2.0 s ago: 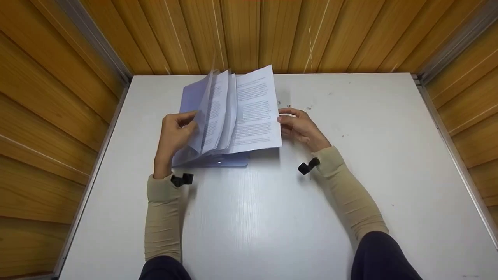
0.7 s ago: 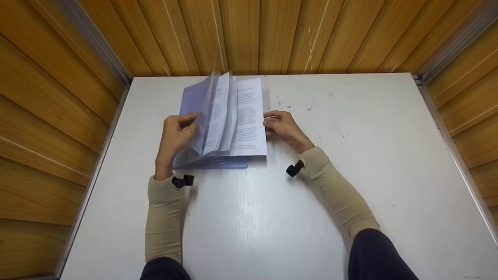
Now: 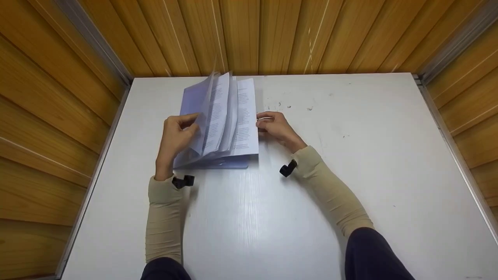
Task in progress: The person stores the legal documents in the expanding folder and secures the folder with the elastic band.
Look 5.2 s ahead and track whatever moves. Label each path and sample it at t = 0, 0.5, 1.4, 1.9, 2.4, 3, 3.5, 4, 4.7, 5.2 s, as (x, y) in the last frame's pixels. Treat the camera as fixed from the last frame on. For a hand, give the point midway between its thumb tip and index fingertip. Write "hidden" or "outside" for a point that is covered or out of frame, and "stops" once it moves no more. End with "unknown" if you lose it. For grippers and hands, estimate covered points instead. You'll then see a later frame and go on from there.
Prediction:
printed white document: (244, 119) (243, 119) (241, 120) (239, 119) (237, 120) (234, 121) (237, 122) hidden hidden hidden
left hand: (202, 122) (202, 122) (203, 122) (202, 122) (202, 122) (202, 122) (207, 123) (221, 128) (234, 134) (241, 136)
right hand: (260, 123) (255, 125) (249, 125) (247, 127) (244, 129) (241, 130) (247, 130) (253, 129) (266, 119) (271, 120)

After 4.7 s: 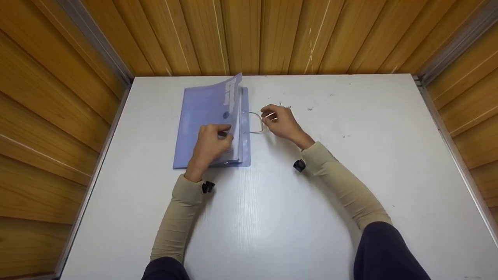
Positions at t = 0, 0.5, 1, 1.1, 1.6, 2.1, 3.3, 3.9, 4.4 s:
right hand: (267, 118) (271, 119) (271, 120) (270, 121) (270, 122) (267, 126) (243, 123) (237, 124) (235, 125)

